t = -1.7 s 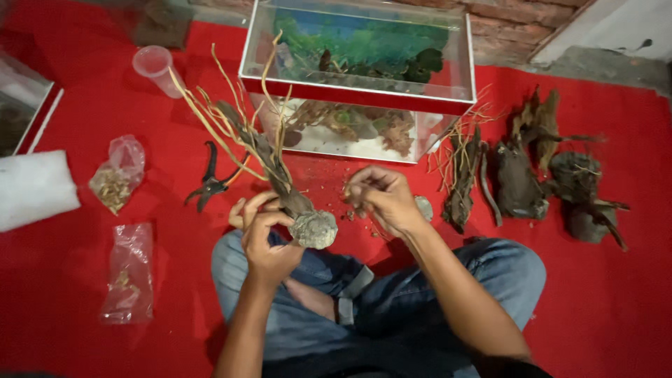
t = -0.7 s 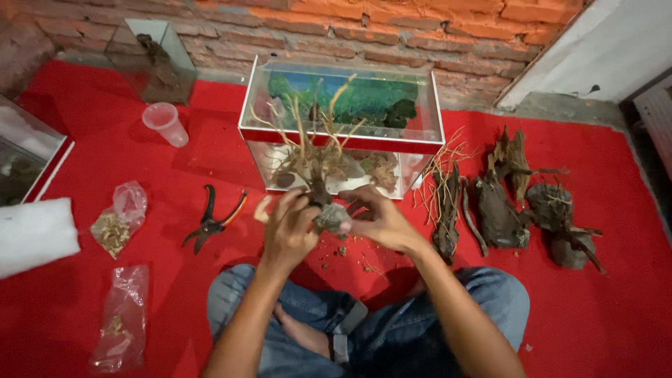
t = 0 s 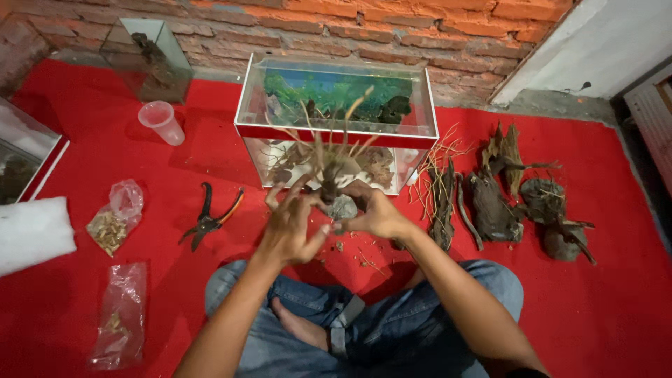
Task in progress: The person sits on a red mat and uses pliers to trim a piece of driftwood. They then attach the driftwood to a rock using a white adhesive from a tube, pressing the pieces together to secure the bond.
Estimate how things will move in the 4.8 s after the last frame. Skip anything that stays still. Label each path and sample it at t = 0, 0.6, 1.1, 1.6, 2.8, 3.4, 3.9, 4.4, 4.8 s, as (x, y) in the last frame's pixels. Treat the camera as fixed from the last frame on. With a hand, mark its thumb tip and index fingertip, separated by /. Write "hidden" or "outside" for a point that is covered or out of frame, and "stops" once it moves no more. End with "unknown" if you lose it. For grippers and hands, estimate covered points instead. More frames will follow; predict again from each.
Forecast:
driftwood with pale twigs: (330, 171) (305, 213) (300, 224) (300, 220) (296, 213) (291, 211) stops
rough grey rock: (342, 208) (325, 229) (321, 228) (324, 224) (328, 226) (321, 223) stops
left hand: (329, 232)/(320, 216) (310, 238)/(304, 234) (311, 224)/(310, 227) (313, 227)/(304, 216) (310, 236)/(307, 232) (306, 239)/(305, 236) (321, 237)/(322, 235) (302, 241)/(305, 243) (309, 253)/(309, 254)
right hand: (332, 237)/(332, 201) (323, 256)/(319, 221) (320, 256)/(316, 228) (327, 251)/(322, 222) (332, 223)/(332, 220) (334, 230)/(331, 226) (324, 235)/(322, 233) (329, 229)/(328, 228) (324, 232)/(322, 228)

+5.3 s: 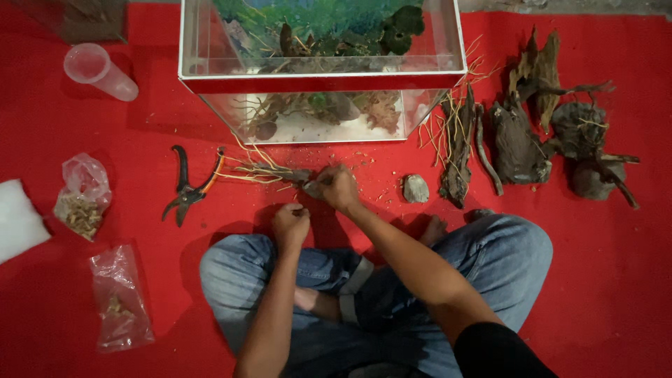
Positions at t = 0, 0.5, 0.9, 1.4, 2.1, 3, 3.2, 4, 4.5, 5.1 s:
driftwood with pale twigs: (279, 173) (279, 173) (279, 173) (279, 173) (278, 170) (274, 173) (272, 171) (269, 163) (267, 157) (266, 152)
rough grey rock: (313, 189) (313, 189) (313, 189) (313, 188) (316, 186) (324, 186) (323, 184) (326, 175) (330, 175) (336, 168)
left hand: (306, 217)/(303, 213) (289, 197)/(285, 193) (293, 199)/(290, 195) (293, 185)/(287, 186) (303, 177)/(298, 180) (304, 183)/(297, 182) (305, 182)/(299, 183) (304, 176)/(298, 182) (303, 172)/(294, 176) (305, 167)/(296, 171)
right hand: (319, 191)/(318, 187) (326, 189)/(322, 184) (320, 191)/(320, 187) (314, 193)/(316, 189) (322, 206)/(318, 190) (318, 203)/(316, 183) (317, 200)/(316, 180) (319, 195)/(322, 168) (321, 191)/(316, 172) (325, 188)/(330, 151)

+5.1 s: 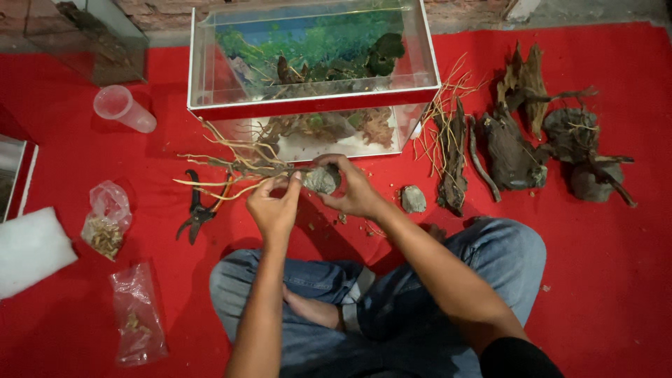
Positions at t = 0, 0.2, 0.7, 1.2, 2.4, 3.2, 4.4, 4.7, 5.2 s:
driftwood with pale twigs: (264, 170) (268, 172) (276, 162) (277, 164) (252, 173) (199, 200) (238, 170) stops
rough grey rock: (321, 180) (324, 179) (323, 185) (323, 187) (307, 194) (268, 207) (304, 196) (302, 196) (301, 201)
left hand: (300, 182)/(293, 187) (305, 185)/(295, 192) (309, 184)/(299, 185) (312, 187)/(294, 185) (302, 210)/(278, 199) (274, 225)/(234, 216) (309, 216)/(277, 203) stops
right hand: (318, 200)/(320, 167) (321, 200)/(321, 162) (318, 204)/(313, 175) (320, 206)/(316, 179) (314, 222)/(303, 181) (289, 216)/(298, 209) (311, 203)/(307, 197) (308, 198)/(311, 200) (308, 207)/(310, 203)

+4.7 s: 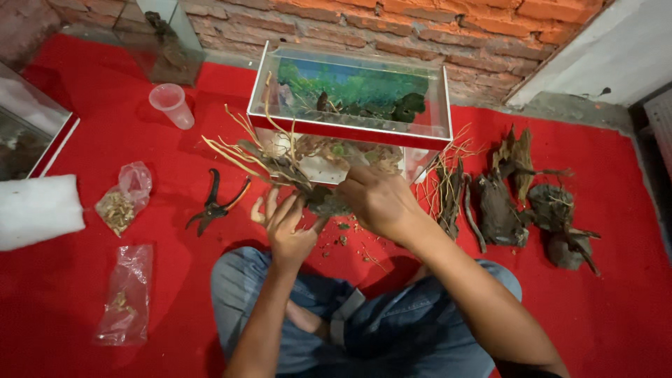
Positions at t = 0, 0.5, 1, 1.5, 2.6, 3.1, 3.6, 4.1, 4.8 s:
driftwood with pale twigs: (281, 169) (286, 170) (282, 168) (283, 169) (283, 172) (281, 173) (281, 172) (286, 171) (308, 171)
rough grey rock: (329, 203) (331, 204) (333, 204) (335, 207) (329, 203) (329, 204) (330, 202) (336, 204) (351, 216)
left hand: (330, 219)/(308, 203) (335, 218)/(313, 203) (336, 215)/(313, 203) (338, 217)/(315, 203) (335, 219)/(313, 204) (335, 218)/(312, 203) (336, 217)/(313, 204) (341, 216)/(318, 203) (354, 221)/(338, 208)
right hand: (345, 198)/(346, 200) (342, 206)/(344, 203) (343, 200)/(342, 197) (346, 205)/(344, 201) (345, 206)/(347, 203) (346, 203)/(350, 201) (346, 204)/(347, 202) (352, 203)/(351, 201) (360, 212)/(365, 209)

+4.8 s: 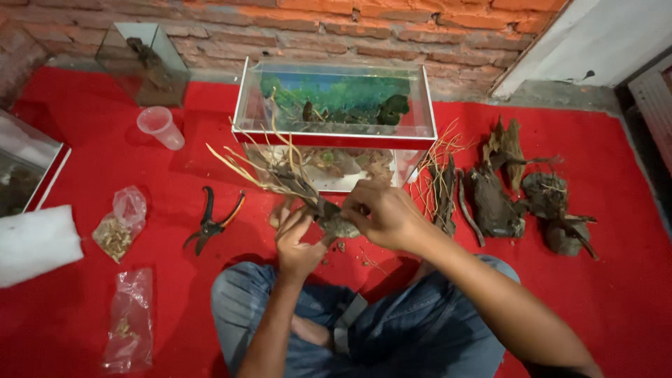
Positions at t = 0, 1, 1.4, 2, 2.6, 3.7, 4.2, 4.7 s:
driftwood with pale twigs: (293, 184) (295, 183) (293, 182) (279, 194) (280, 200) (289, 189) (304, 180) (303, 175)
rough grey rock: (339, 225) (340, 220) (337, 220) (331, 224) (329, 226) (339, 215) (355, 216) (356, 216)
white glue bottle: (413, 175) (413, 175) (413, 175) (413, 175) (413, 175) (481, 103) (382, 175) (374, 182)
left hand: (342, 230)/(325, 218) (341, 230)/(322, 213) (340, 230)/(323, 213) (319, 234)/(305, 227) (318, 243)/(299, 226) (325, 230)/(306, 216) (335, 230)/(325, 209) (344, 220)/(330, 207)
right hand: (347, 220)/(352, 217) (347, 213)/(349, 211) (346, 216)/(348, 215) (379, 201)/(377, 203) (421, 194)/(426, 191) (476, 111)/(474, 96) (383, 191)/(375, 170) (375, 199)/(370, 182)

